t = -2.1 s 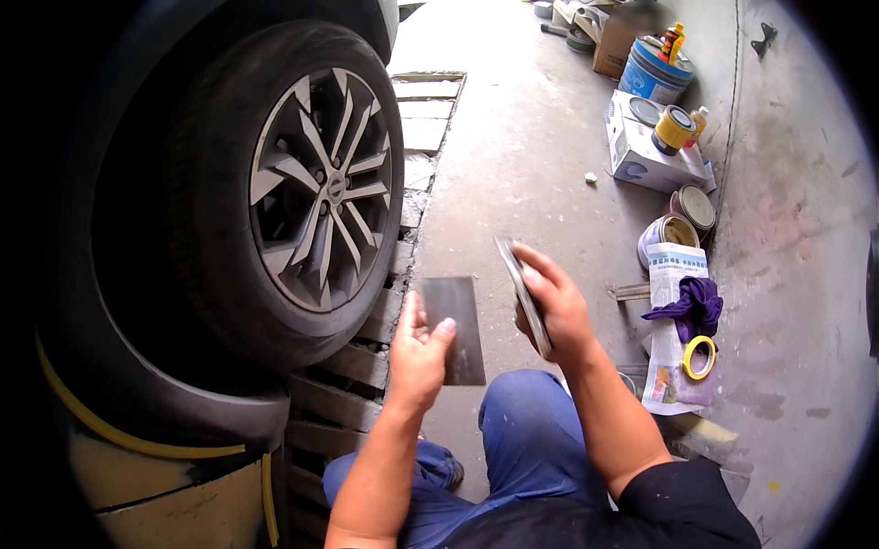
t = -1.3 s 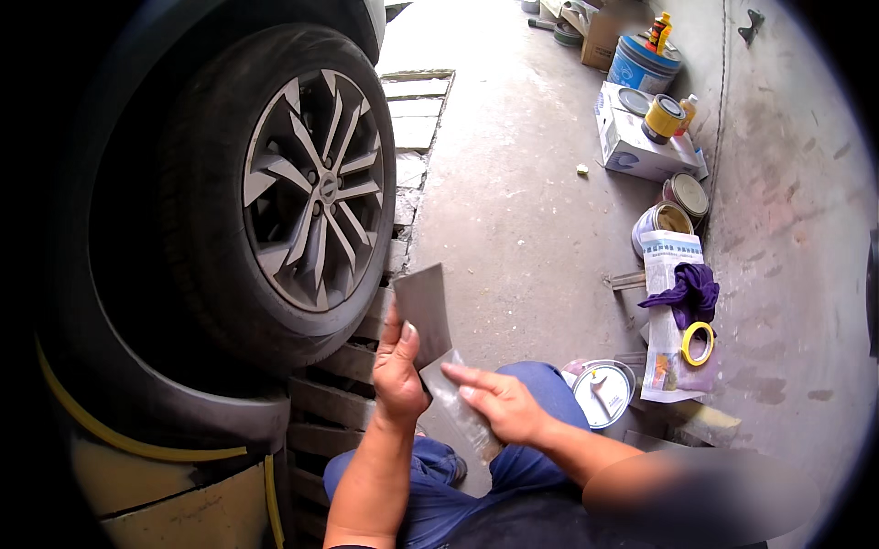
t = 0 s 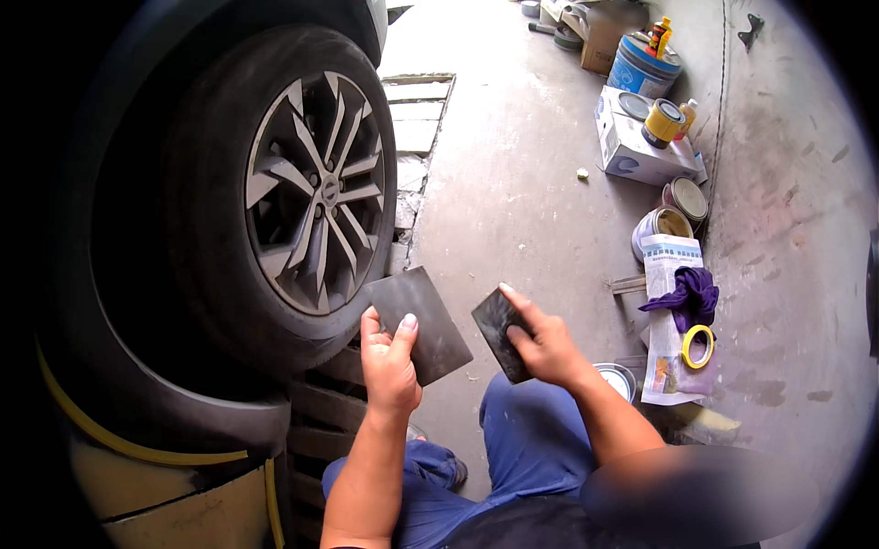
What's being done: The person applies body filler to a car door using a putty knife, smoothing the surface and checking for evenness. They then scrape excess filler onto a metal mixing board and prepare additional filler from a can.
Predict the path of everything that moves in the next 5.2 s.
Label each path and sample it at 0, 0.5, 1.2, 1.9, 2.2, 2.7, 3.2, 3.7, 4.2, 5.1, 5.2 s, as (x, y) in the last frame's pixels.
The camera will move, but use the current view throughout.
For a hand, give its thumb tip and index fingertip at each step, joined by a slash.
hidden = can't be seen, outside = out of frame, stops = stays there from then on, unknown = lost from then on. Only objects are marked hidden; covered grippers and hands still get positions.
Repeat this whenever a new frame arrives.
small smooth metal scraper: (419, 325) (461, 347) (438, 392) (436, 405) (437, 413) (420, 432) (488, 464) (534, 484) (562, 490) (519, 469) (509, 468)
stained dark metal scraper: (504, 334) (500, 322) (486, 378) (495, 343) (492, 373) (468, 399) (526, 439) (573, 466) (621, 449) (702, 376) (700, 340)
long metal spreader with yellow filler stain: (700, 423) (700, 423) (700, 423) (700, 423) (700, 423) (700, 423) (696, 422) (756, 458) (722, 471) (645, 469) (638, 475)
left hand: (413, 317)/(400, 297) (456, 342)/(457, 322) (455, 338)/(456, 336) (458, 335)/(455, 343) (454, 344)/(448, 363) (448, 356)/(448, 359) (523, 397)/(517, 403) (572, 421)/(563, 434) (592, 427)/(595, 434) (556, 398)/(511, 316) (550, 399)/(495, 315)
right hand: (513, 334)/(499, 306) (500, 314)/(505, 319) (485, 385)/(485, 374) (500, 349)/(499, 331) (568, 387)/(564, 373) (633, 425)/(632, 425) (671, 416)/(665, 421) (732, 470)/(734, 464) (642, 452)/(626, 445) (680, 409)/(698, 369) (677, 381)/(693, 338)

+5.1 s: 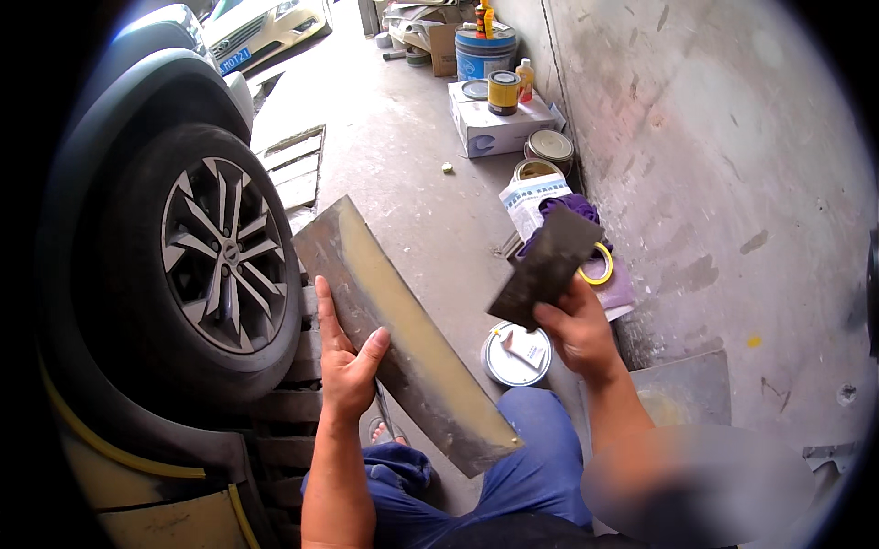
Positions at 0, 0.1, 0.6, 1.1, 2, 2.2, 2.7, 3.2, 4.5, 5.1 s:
small smooth metal scraper: (383, 410) (372, 410) (313, 422) (333, 440) (324, 421) (323, 410) (310, 385) (296, 381) (367, 419) (360, 419)
stained dark metal scraper: (547, 268) (510, 232) (423, 253) (426, 144) (386, 248) (390, 325) (399, 305) (430, 421) (443, 335) (436, 327)
long metal spreader with yellow filler stain: (405, 336) (394, 341) (253, 336) (327, 367) (333, 365) (321, 353) (340, 354) (326, 350) (362, 307) (359, 310)
left hand: (384, 332)/(324, 278) (375, 333)/(311, 280) (292, 344)/(222, 304) (340, 360)/(325, 309) (334, 340)/(323, 295) (327, 333)/(317, 292) (311, 316)/(307, 288) (298, 314)/(293, 290) (372, 344)/(377, 322) (365, 343)/(374, 321)
right hand: (538, 308)/(539, 264) (506, 279)/(504, 235) (423, 295)/(411, 265) (427, 194)/(422, 169) (401, 301)/(394, 272) (404, 351)/(397, 322) (411, 363)/(403, 338) (440, 427)/(426, 404) (446, 354)/(443, 349) (438, 359)/(449, 305)

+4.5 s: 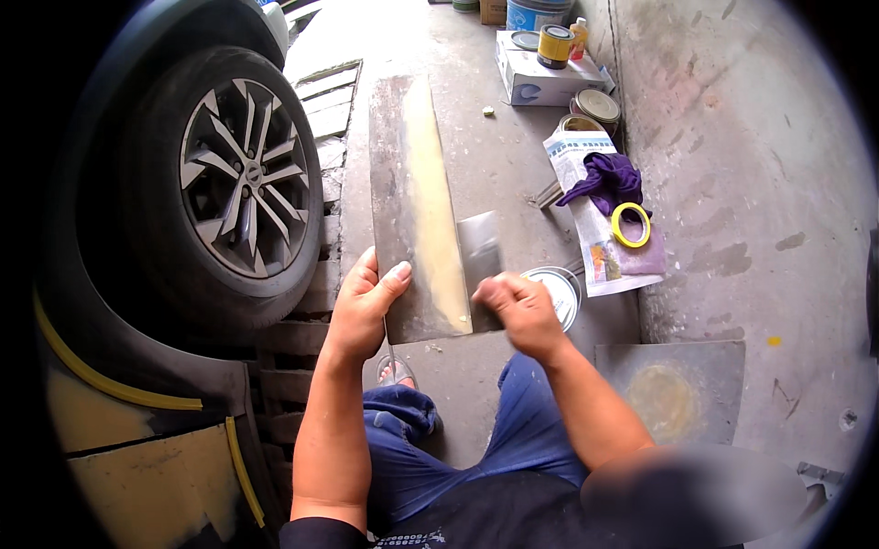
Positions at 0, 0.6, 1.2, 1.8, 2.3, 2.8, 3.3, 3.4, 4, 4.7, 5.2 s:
small smooth metal scraper: (389, 350) (382, 350) (376, 345) (368, 354) (360, 357) (354, 400) (374, 395) (377, 394) (377, 357) (406, 357) (396, 358)
stained dark metal scraper: (482, 268) (481, 255) (487, 276) (514, 372) (483, 387) (642, 90) (588, 181) (574, 203) (484, 335) (503, 222) (550, 93)
long metal spreader with yellow filler stain: (418, 209) (410, 213) (403, 208) (415, 209) (427, 203) (455, 198) (495, 211) (489, 212) (418, 199) (447, 274) (442, 289)
left hand: (407, 266)/(414, 244) (399, 265)/(410, 243) (394, 256)/(406, 235) (395, 267)/(407, 245) (404, 297)/(416, 267) (401, 344)/(414, 316) (423, 329)/(435, 304) (425, 325)/(436, 301) (399, 268)/(407, 248) (423, 274)/(430, 267) (426, 277)/(442, 275)
right hand: (483, 288)/(479, 284) (478, 290)/(498, 233) (481, 299)/(496, 257) (503, 339)/(496, 323) (492, 338)/(482, 332) (616, 105)/(646, 93) (567, 113)/(548, 131) (553, 146)/(537, 171) (483, 340)/(498, 351) (482, 237)/(494, 258) (552, 134)/(564, 96)

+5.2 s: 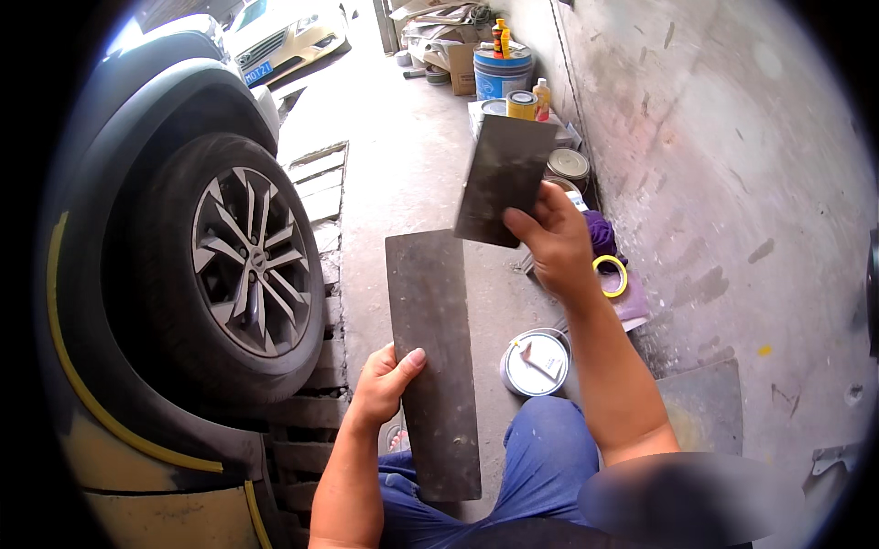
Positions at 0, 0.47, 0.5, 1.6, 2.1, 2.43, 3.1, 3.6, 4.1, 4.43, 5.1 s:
small smooth metal scraper: (400, 423) (390, 424) (387, 424) hidden (359, 374) (329, 371) (382, 404) (385, 421) (375, 404) (357, 383) (350, 372)
stained dark metal scraper: (504, 181) (466, 222) (459, 252) (458, 375) (442, 355) (513, 393) (462, 385) (478, 215) (481, 254) (454, 381) (459, 396)
long metal spreader with yellow filler stain: (434, 362) (425, 362) (420, 364) (404, 346) (392, 346) (370, 353) (407, 346) (420, 358) (416, 369) (398, 373) (395, 368)
left hand: (419, 353)/(433, 350) (406, 349)/(420, 348) (402, 347)/(417, 346) (378, 314)/(394, 315) (354, 308)/(369, 311) (323, 309)/(342, 313) (393, 333)/(406, 332) (408, 347)/(417, 350) (390, 328)/(404, 332) (371, 318)/(390, 324) (361, 313)/(377, 316)
right hand: (509, 219)/(517, 181) (473, 269)/(472, 243) (468, 294)/(467, 269) (465, 381)/(464, 363) (462, 394)/(458, 379) (530, 413)/(523, 375) (447, 387)/(456, 390) (489, 209)/(494, 229) (483, 276)/(491, 245) (461, 408)/(461, 388) (465, 432)/(466, 410)

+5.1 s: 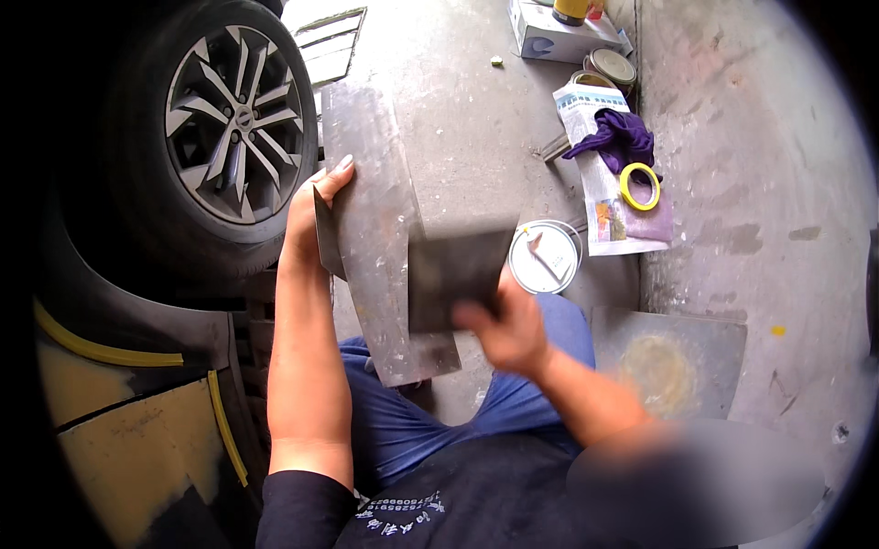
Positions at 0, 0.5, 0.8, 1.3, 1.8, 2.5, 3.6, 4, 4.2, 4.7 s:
small smooth metal scraper: (328, 236) (355, 264) (373, 281) (401, 308) (410, 270) (424, 282) (427, 276) (380, 262) (417, 254) (426, 232)
stained dark metal scraper: (459, 279) (471, 302) (465, 283) (605, 105) (608, 281) (726, 258) (613, 233) (536, 219) (503, 213) (496, 198)
long metal spreader with yellow filler stain: (383, 233) (400, 210) (410, 216) (456, 206) (525, 215) (686, 287) (665, 284) stops
left hand: (351, 164)/(371, 169) (368, 163)/(387, 174) (401, 194)/(414, 203) (439, 238)/(438, 231) (481, 242)/(498, 218) (442, 215)/(443, 204) (452, 194)/(455, 219) (357, 192)/(405, 227) (387, 202)/(420, 227) (408, 213)/(402, 204)
right hand: (459, 326)/(464, 298) (473, 340)/(472, 329) (450, 290)/(463, 296) (610, 114)/(595, 127) (648, 224)/(628, 231) (732, 284)/(733, 293) (617, 252)/(621, 225) (527, 236)/(531, 204) (492, 229)/(499, 201) (484, 217)/(472, 199)

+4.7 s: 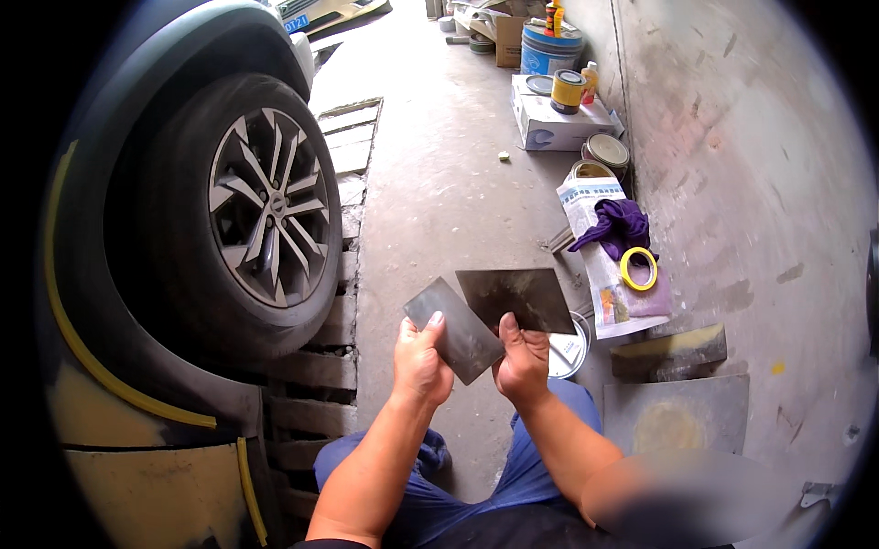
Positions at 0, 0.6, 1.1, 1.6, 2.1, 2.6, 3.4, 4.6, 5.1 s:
small smooth metal scraper: (455, 329) (451, 319) (459, 336) (425, 314) (414, 302) (420, 362) (453, 387) (426, 384) (436, 380)
stained dark metal scraper: (515, 301) (514, 298) (533, 283) (508, 378) (521, 336) (500, 369) (525, 349) (460, 339) (467, 337)
small white hardener tube: (562, 349) (562, 349) (562, 349) (562, 349) (562, 349) (562, 349) (562, 349) (574, 409) (574, 407)
left hand: (440, 314)/(433, 305) (441, 303)/(430, 291) (455, 313)/(452, 294) (418, 298)/(415, 283) (397, 284)/(398, 273) (419, 292)/(426, 322) (474, 333)/(474, 347) (431, 320)/(427, 325) (437, 320)/(431, 316)
right hand: (506, 318)/(495, 303) (497, 333)/(489, 307) (534, 271)/(525, 257) (503, 361)/(505, 344) (514, 334)/(517, 326) (503, 361)/(512, 354) (539, 334)/(536, 351) (568, 414)/(585, 407) (576, 362)/(582, 356)

